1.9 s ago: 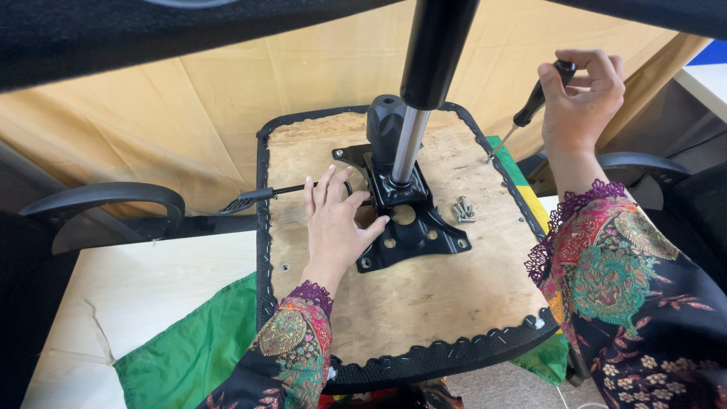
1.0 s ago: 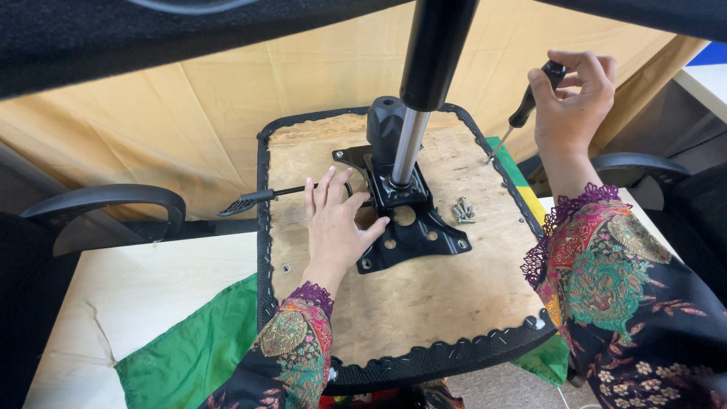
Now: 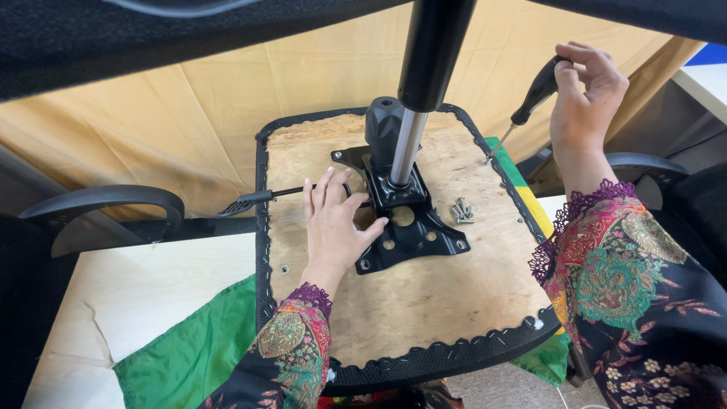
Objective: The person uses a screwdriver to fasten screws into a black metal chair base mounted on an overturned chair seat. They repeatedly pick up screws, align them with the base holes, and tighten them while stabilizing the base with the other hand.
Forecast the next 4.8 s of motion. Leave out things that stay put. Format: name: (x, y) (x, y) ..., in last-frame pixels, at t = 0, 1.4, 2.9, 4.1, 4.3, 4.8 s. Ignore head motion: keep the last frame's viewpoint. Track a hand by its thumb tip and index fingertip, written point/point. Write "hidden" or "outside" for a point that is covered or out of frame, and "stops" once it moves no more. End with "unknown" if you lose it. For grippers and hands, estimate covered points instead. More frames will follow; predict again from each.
right hand: (562, 64)/(556, 51) (544, 71)/(552, 64) (532, 71)/(548, 66) (548, 82)/(556, 56) (538, 82)/(551, 57) (536, 82)/(545, 63)

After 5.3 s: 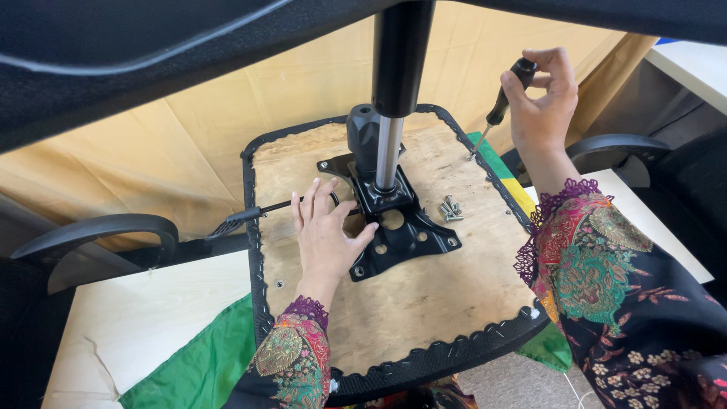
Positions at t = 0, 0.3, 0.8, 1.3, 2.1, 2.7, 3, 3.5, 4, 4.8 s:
right hand: (506, 78)/(525, 60) (514, 74)/(526, 59) (516, 77)/(520, 53) (507, 74)/(523, 55) (504, 71)/(518, 65) (513, 68)/(524, 61) (519, 67)/(536, 63) (515, 71)/(535, 66) (533, 67)/(537, 61) (510, 73)/(511, 59)

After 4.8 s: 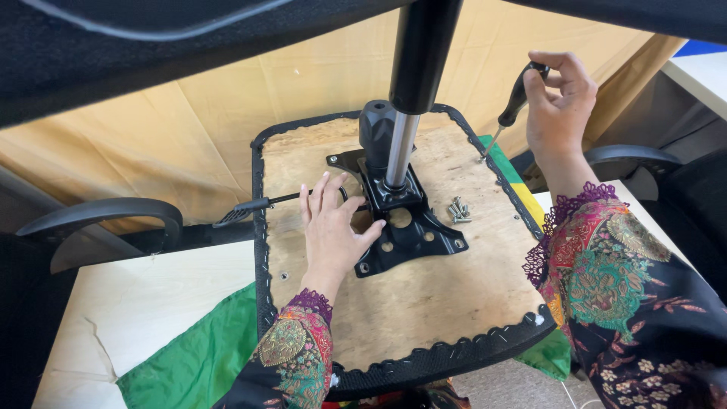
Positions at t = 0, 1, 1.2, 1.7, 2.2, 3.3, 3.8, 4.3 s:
right hand: (528, 73)/(531, 58) (527, 73)/(538, 65) (549, 70)/(549, 63) (542, 80)/(552, 77) (525, 75)/(533, 70) (544, 71)/(541, 62) (526, 73)/(545, 74) (531, 76)/(536, 71)

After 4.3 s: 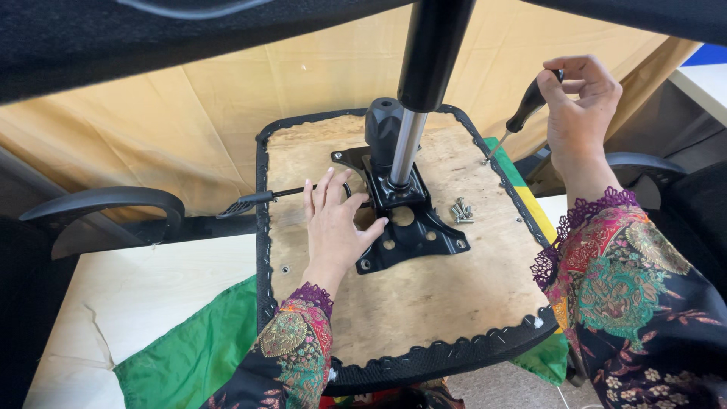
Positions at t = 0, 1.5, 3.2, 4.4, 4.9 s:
right hand: (542, 77)/(548, 72) (528, 72)/(531, 64) (534, 74)/(545, 70) (541, 77)/(550, 72) (555, 74)/(558, 68)

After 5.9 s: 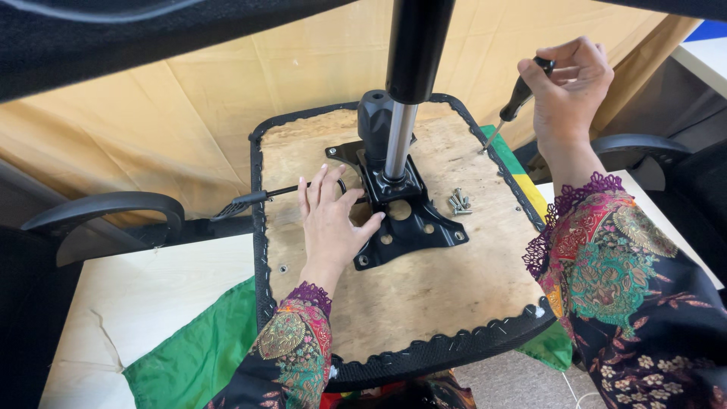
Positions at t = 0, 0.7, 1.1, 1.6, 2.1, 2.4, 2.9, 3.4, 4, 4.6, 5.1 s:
right hand: (523, 66)/(540, 62) (520, 68)/(533, 60) (528, 61)/(535, 54) (523, 61)/(538, 58) (516, 62)/(534, 59) (526, 61)/(535, 57) (524, 61)/(540, 61) (522, 62)/(528, 55) (518, 66)/(522, 59) (529, 58)/(539, 59) (524, 61)/(542, 60)

